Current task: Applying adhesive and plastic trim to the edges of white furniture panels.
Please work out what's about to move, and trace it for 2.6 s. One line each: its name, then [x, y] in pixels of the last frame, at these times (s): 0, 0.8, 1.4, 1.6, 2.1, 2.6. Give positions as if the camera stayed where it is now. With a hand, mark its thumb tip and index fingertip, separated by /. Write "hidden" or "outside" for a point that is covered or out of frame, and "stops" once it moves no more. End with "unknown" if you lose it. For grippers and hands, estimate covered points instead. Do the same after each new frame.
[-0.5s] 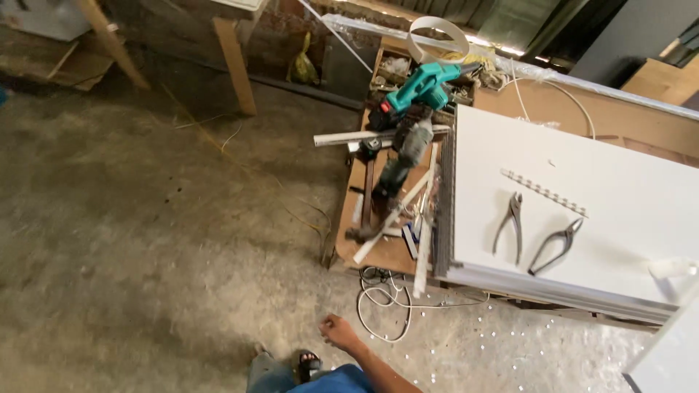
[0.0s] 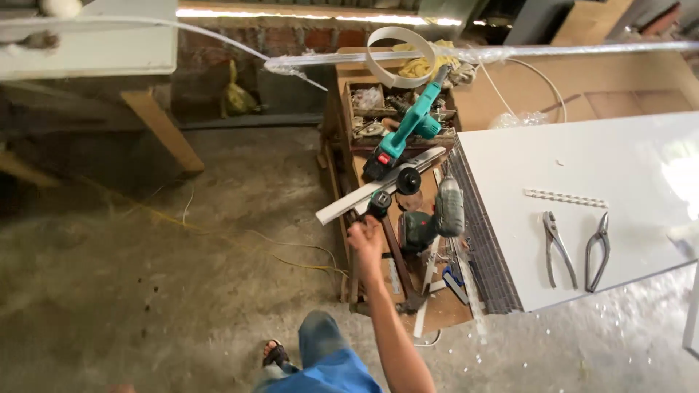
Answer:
teal cordless blower: [416, 118] [328, 185] [359, 185] [375, 191] [412, 211] [306, 173]
wooden compartment tray of hardware: [398, 112] [309, 179] [332, 178] [329, 178] [289, 185] [141, 172]
right hand: [351, 226]/[362, 217] [320, 208]/[330, 201] [346, 235]/[360, 218] [365, 240]/[376, 228] [407, 257]/[398, 274] [322, 246]/[317, 234]

